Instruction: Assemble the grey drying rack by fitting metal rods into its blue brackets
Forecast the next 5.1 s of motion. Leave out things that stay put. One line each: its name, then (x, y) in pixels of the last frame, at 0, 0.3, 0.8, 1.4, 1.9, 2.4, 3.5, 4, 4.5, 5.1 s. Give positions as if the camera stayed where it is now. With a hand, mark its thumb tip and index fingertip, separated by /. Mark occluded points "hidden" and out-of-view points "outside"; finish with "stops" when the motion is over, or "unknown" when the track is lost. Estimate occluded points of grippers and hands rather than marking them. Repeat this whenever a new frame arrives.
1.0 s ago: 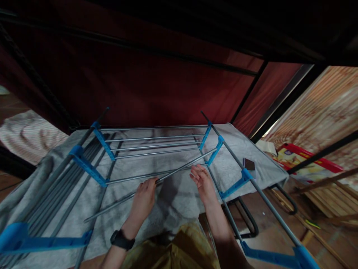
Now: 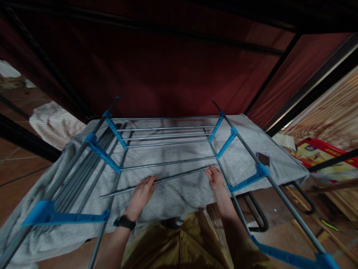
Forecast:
grey metal rod: (164, 180) (170, 178) (174, 180) (177, 179) (175, 178) (174, 179) (171, 180) (170, 179) stops
left hand: (154, 185)/(157, 183) (148, 185)/(153, 182) (138, 190)/(145, 184) (133, 191)/(139, 183) (125, 189)/(125, 183) (122, 186)/(112, 186) (143, 185)/(138, 187) (143, 186)/(138, 185) (147, 186)/(146, 185) (146, 185)/(145, 183)
right hand: (210, 165)/(213, 168) (214, 166)/(215, 167) (218, 171)/(221, 173) (220, 173)/(220, 173) (219, 172)/(220, 173) (218, 170)/(219, 172) (212, 173)/(215, 172) (211, 171)/(214, 171) stops

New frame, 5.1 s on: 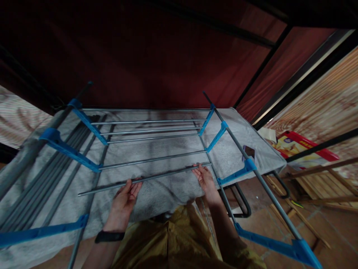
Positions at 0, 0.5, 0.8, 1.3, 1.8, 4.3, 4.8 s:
grey metal rod: (156, 176) (157, 179) (160, 179) (159, 176) (163, 176) (159, 170) (163, 173)
left hand: (131, 184)/(130, 183) (134, 184)/(132, 183) (135, 182)/(133, 183) (129, 179)/(129, 182) (122, 183)/(120, 184) unknown
right hand: (199, 166)/(201, 168) (207, 164)/(203, 167) (208, 164)/(205, 169) (210, 165)/(206, 167) (204, 167)/(205, 166) (202, 154)/(204, 158) (204, 162)/(205, 162)

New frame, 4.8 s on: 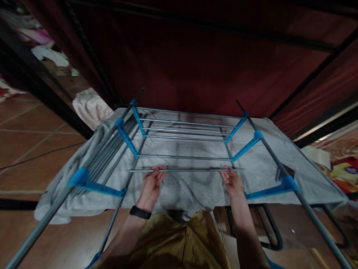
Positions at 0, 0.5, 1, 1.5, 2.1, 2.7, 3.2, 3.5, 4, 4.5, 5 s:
grey metal rod: (187, 170) (190, 171) (186, 160) (166, 147) (170, 103) (189, 148) (186, 163) (186, 169) (181, 170) stops
left hand: (160, 170)/(158, 169) (170, 168)/(167, 168) (180, 159)/(176, 157) (190, 158)/(185, 154) (176, 146)/(172, 134) (179, 160)/(179, 157) (177, 170)/(180, 167) (181, 173)/(183, 170) (177, 173)/(178, 171) (166, 171)/(168, 170) (159, 171)/(161, 168)
right hand: (230, 169)/(231, 169) (227, 174)/(227, 173) (224, 171)/(224, 168) (210, 169)/(210, 167) (201, 175)/(200, 172) (213, 164)/(213, 161) (230, 152)/(228, 151) (231, 155)/(232, 155) (231, 162)/(233, 166) (229, 166)/(232, 170) (229, 168)/(232, 172)

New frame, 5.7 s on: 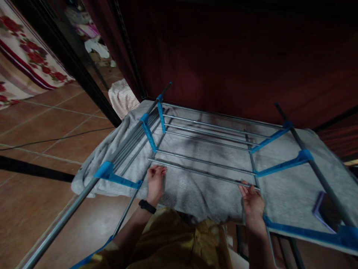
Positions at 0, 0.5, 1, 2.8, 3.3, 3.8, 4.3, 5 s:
right hand: (251, 186)/(252, 190) (254, 188)/(255, 188) (254, 190)/(255, 192) (256, 186)/(265, 186) (251, 188)/(262, 187) (250, 191)/(261, 191) (248, 191)/(250, 190) (247, 190)/(247, 190)

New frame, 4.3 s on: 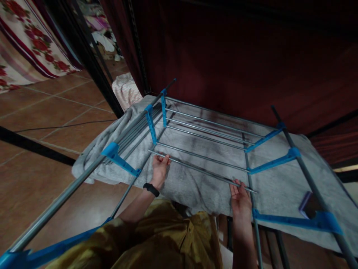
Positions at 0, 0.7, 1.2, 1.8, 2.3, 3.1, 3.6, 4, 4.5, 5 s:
left hand: (169, 154)/(163, 156) (160, 158)/(162, 149) (166, 161)/(173, 158) (170, 164)/(175, 161) (170, 164)/(176, 161) (168, 167)/(178, 162) (168, 166)/(176, 160) (174, 166)/(176, 162) (177, 169)/(171, 166) (177, 165)/(172, 163)

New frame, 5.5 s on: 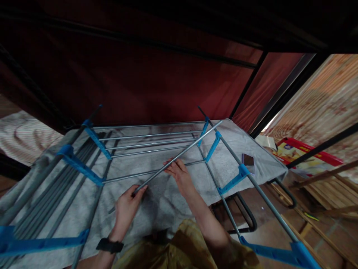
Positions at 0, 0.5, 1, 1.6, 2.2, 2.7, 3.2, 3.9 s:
grey metal rod: (169, 164) (180, 110) (150, 170) (153, 175) (156, 176) (160, 178) (160, 180) (165, 181)
left hand: (144, 188)/(142, 191) (160, 183)/(158, 178) (140, 174)/(137, 172) (135, 175)/(132, 184) (132, 183)/(129, 187) (120, 191)/(121, 190) unknown
right hand: (173, 162)/(170, 162) (166, 165)/(163, 160) (181, 177)/(178, 173) (200, 173)/(200, 170) (208, 165)/(209, 162) (210, 163)/(210, 161) (211, 166)/(212, 166) (212, 174)/(216, 172)

